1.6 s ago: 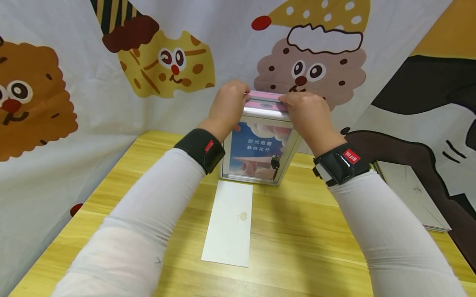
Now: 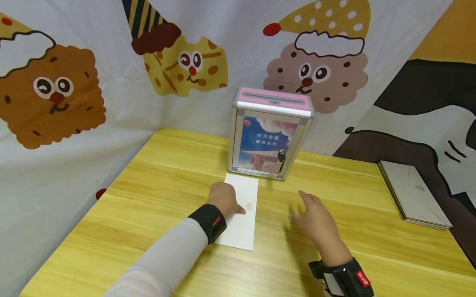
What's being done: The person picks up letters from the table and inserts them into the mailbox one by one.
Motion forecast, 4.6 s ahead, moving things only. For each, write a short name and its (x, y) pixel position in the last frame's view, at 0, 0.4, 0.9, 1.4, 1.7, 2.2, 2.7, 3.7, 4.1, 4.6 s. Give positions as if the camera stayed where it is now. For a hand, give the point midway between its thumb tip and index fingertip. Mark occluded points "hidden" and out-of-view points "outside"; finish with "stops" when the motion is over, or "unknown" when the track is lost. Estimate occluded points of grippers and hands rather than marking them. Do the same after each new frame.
white envelope with gold seal: (239, 211) (239, 211) (237, 211) (237, 217) (239, 214) (265, 174) (289, 107) (282, 72) (278, 77) (280, 83)
left hand: (237, 206) (235, 206) (231, 206) (225, 208) (225, 209) (243, 176) (259, 108) (259, 76) (258, 79) (261, 82)
right hand: (298, 204) (296, 207) (296, 207) (296, 209) (284, 213) (284, 192) (312, 113) (305, 80) (299, 90) (302, 87)

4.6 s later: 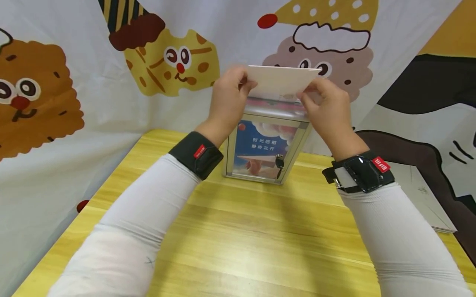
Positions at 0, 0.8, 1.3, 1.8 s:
white envelope with gold seal: (278, 83) (276, 92) (274, 95) (272, 96)
left hand: (256, 81) (263, 81) (258, 90) (254, 104)
right hand: (302, 86) (303, 83) (298, 90) (294, 95)

